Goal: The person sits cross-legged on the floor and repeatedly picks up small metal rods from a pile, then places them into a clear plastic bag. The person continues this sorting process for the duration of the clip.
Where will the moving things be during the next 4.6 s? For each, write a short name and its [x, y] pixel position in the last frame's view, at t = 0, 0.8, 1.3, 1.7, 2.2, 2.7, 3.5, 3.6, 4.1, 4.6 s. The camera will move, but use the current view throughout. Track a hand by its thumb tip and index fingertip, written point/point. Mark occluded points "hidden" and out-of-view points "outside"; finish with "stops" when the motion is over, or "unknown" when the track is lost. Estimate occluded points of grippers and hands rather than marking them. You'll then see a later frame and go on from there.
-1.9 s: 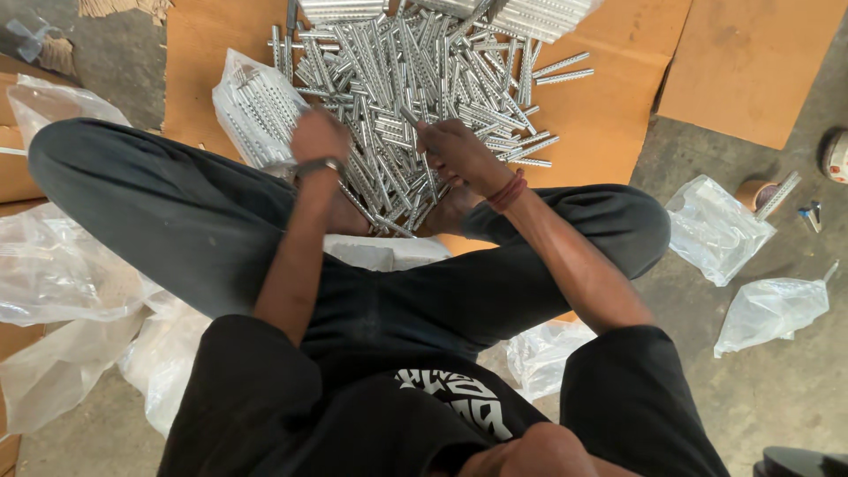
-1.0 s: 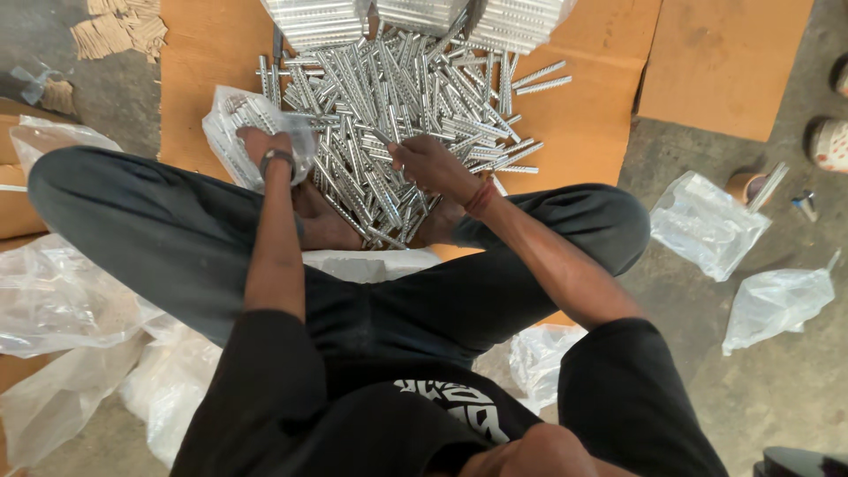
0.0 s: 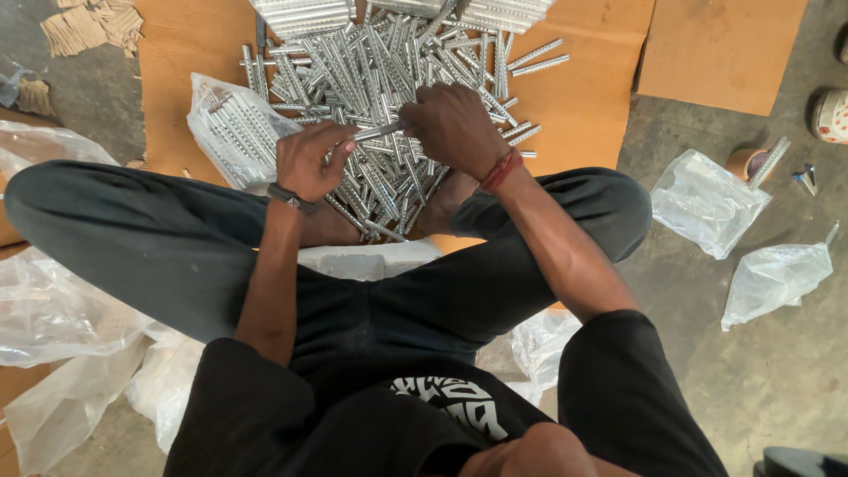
dark metal hand tool: [395, 126] [429, 91] [412, 109] [401, 112] [371, 129] [376, 125] [370, 152] [378, 167] [392, 106] [378, 116]
silver metal rod: [355, 138] [345, 189] hidden hidden hidden hidden hidden hidden hidden hidden
silver metal rod: hidden hidden hidden hidden [286, 86] [305, 93] [338, 124] [329, 122] hidden hidden
left hand: [352, 138]/[352, 129] [318, 147]/[318, 143] [272, 133]/[235, 125] [266, 128]/[226, 116] [290, 82]/[286, 68] [306, 86]/[305, 74] [308, 95]/[329, 103] [291, 92]/[315, 102] [307, 122]/[309, 122] [232, 96]/[223, 81]
right hand: [409, 124]/[411, 125] [434, 100]/[446, 99] [422, 113]/[432, 113] [410, 120]/[419, 116] [372, 141]/[384, 140] [382, 135]/[392, 135] [374, 156]/[383, 167] [378, 163]/[386, 183] [399, 110]/[403, 136] [383, 123]/[390, 145]

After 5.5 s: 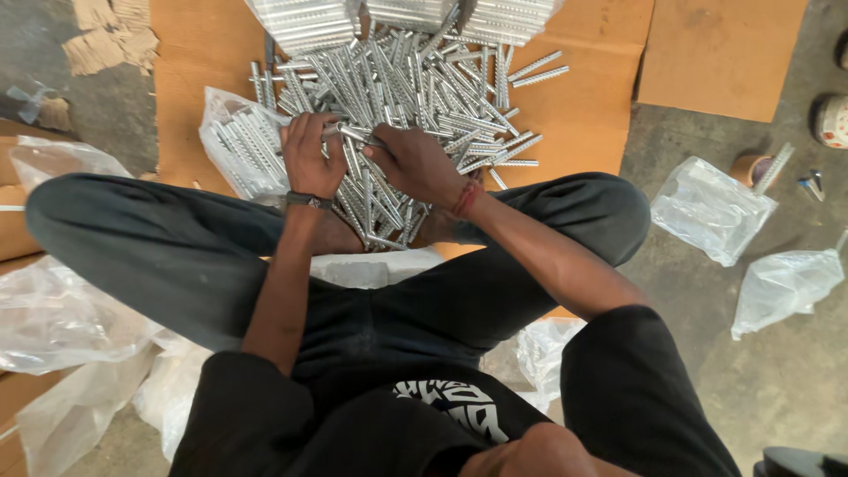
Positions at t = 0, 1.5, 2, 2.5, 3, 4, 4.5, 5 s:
dark metal hand tool: [368, 136] [400, 134] [389, 140] [370, 137] [378, 101] [396, 150] [416, 110] [391, 122]
silver metal rod: hidden hidden hidden [287, 105] [341, 115] [358, 149] hidden hidden
left hand: [328, 136]/[328, 123] [268, 129]/[251, 126] [270, 135]/[244, 131] [259, 88]/[279, 90] [360, 107]/[348, 110] [374, 150]/[368, 152] [339, 159]/[333, 152] [285, 141]/[268, 138]
right hand: [371, 150]/[385, 150] [409, 142]/[423, 138] [400, 148]/[416, 143] [375, 148]/[393, 151] [385, 114]/[395, 108] [395, 155]/[410, 158] [420, 121]/[435, 117] [394, 130]/[408, 126]

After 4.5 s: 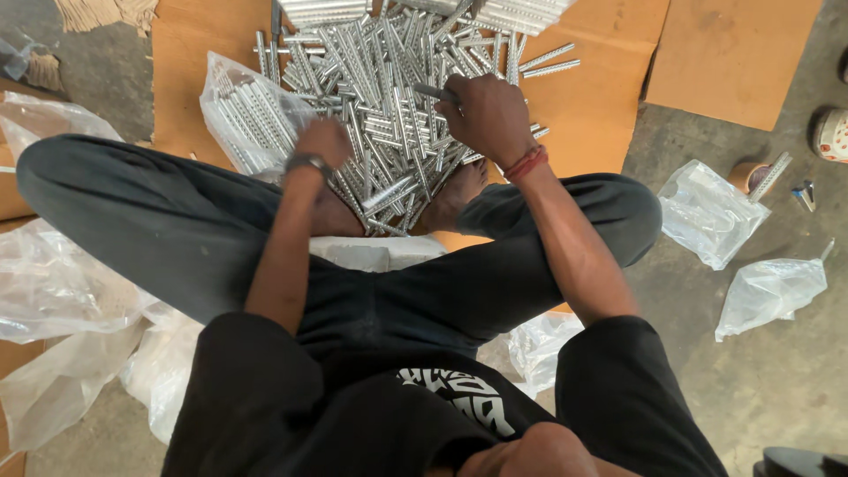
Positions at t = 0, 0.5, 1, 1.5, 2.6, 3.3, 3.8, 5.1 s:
dark metal hand tool: [435, 93] [407, 103] [397, 104] [394, 111] [431, 109] [412, 100] [391, 138] [439, 122]
silver metal rod: hidden hidden [333, 104] [337, 108] [349, 177] [349, 177] hidden hidden
left hand: [345, 139]/[339, 132] [290, 117]/[272, 112] [344, 106]/[341, 96] [348, 110]/[340, 103] [280, 104]/[259, 94] [287, 83]/[269, 97] [270, 81]/[299, 94] [363, 128]/[364, 140]
right hand: [438, 104]/[454, 102] [410, 112]/[425, 108] [405, 115]/[414, 110] [403, 124]/[410, 117] [441, 110]/[462, 123] [417, 111]/[437, 120] [392, 143]/[411, 147] [444, 126]/[468, 139]

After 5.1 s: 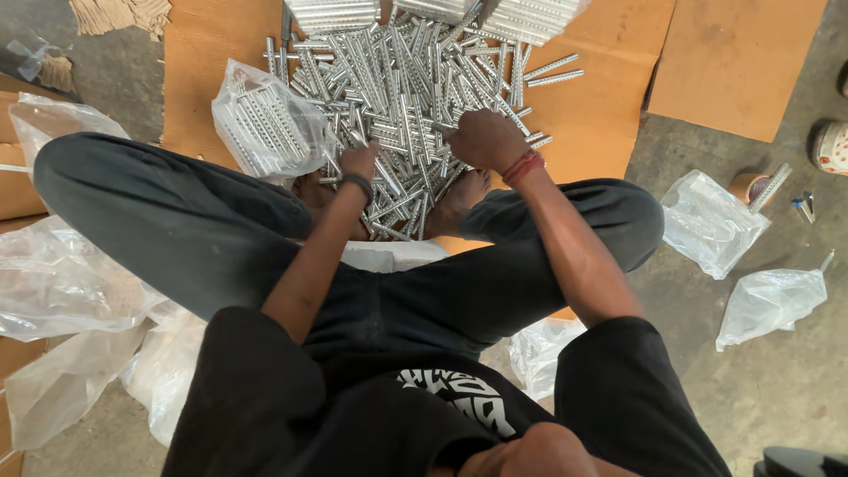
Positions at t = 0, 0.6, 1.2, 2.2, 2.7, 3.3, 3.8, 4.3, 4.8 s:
dark metal hand tool: [444, 129] [429, 131] [425, 136] [404, 105] [418, 151] [445, 95] [422, 108] [426, 117] [400, 119]
silver metal rod: hidden hidden hidden [358, 111] [384, 149] hidden hidden hidden hidden
left hand: [369, 133]/[369, 146] [248, 118]/[231, 118] [257, 119]/[247, 121] [368, 113]/[374, 97] [407, 153]/[398, 151] [383, 172]/[375, 168] [299, 119]/[261, 114] [288, 110]/[259, 109] [287, 105]/[282, 93]
right hand: [448, 132]/[472, 145] [438, 140]/[458, 149] [437, 143]/[452, 152] [408, 116]/[425, 120] [418, 152]/[442, 162] [452, 102]/[474, 106] [432, 118]/[451, 117] [434, 126]/[454, 125] [410, 129]/[427, 133]

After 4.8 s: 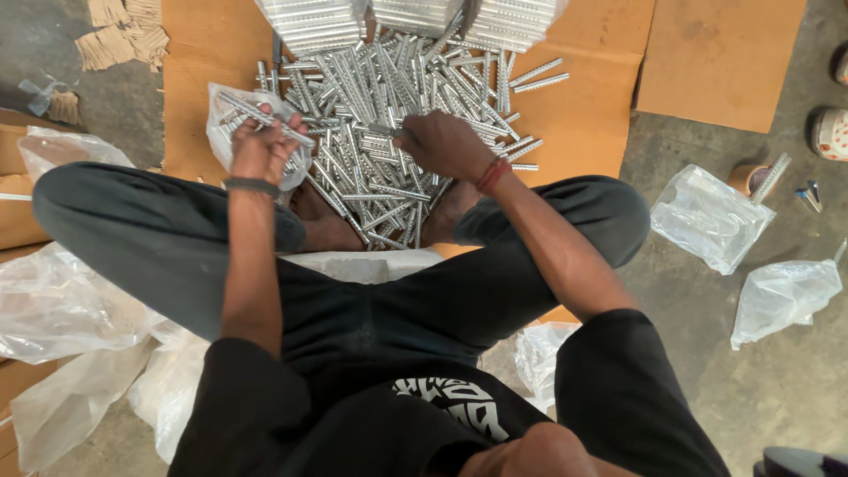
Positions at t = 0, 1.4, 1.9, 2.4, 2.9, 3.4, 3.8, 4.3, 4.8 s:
dark metal hand tool: [386, 130] [394, 158] [424, 153] [414, 156] [403, 161] [369, 151] [374, 149] [395, 165] [405, 152]
silver metal rod: [266, 119] [346, 136] hidden hidden hidden hidden hidden hidden hidden
silver metal rod: hidden hidden hidden hidden hidden [283, 109] [306, 121] [337, 124] hidden
left hand: [278, 123]/[272, 112] [313, 115]/[340, 130] [378, 164]/[374, 169] [275, 125]/[249, 118] [281, 126]/[270, 137] [264, 103]/[278, 100] [278, 106]/[296, 111] [298, 102]/[321, 111] [343, 145]/[326, 138]
right hand: [396, 139]/[414, 142] [399, 164]/[416, 177] [426, 150]/[452, 161] [419, 160]/[438, 165] [415, 167]/[430, 171] [372, 156]/[394, 165] [376, 157]/[400, 166] [388, 151]/[406, 175] [412, 157]/[437, 166]

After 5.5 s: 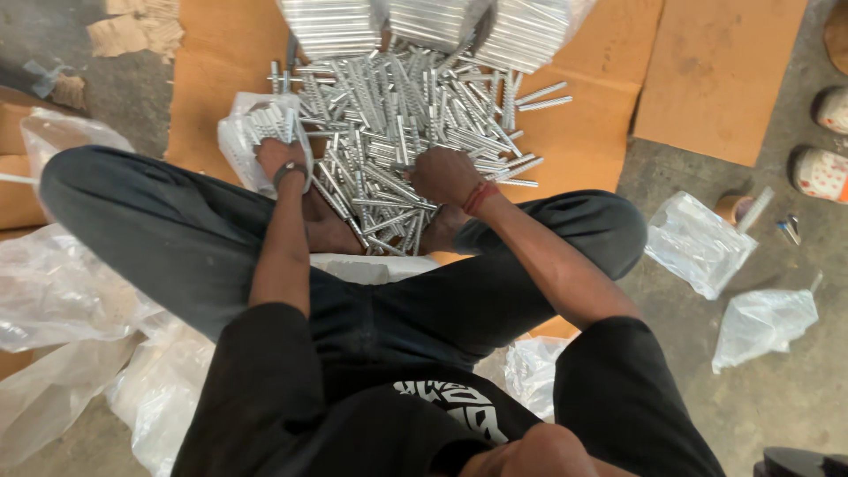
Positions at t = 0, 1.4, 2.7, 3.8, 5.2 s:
dark metal hand tool: [404, 168] [402, 169] [408, 152] [394, 146] [398, 123]
left hand: [289, 137]/[273, 141] [374, 160]/[371, 158] [275, 132]/[257, 134] [320, 84]/[340, 80] [280, 124]/[267, 122]
right hand: [407, 174]/[430, 180] [404, 171]/[424, 184] [416, 161]/[439, 166] [391, 151]/[407, 168] [407, 131]/[413, 159]

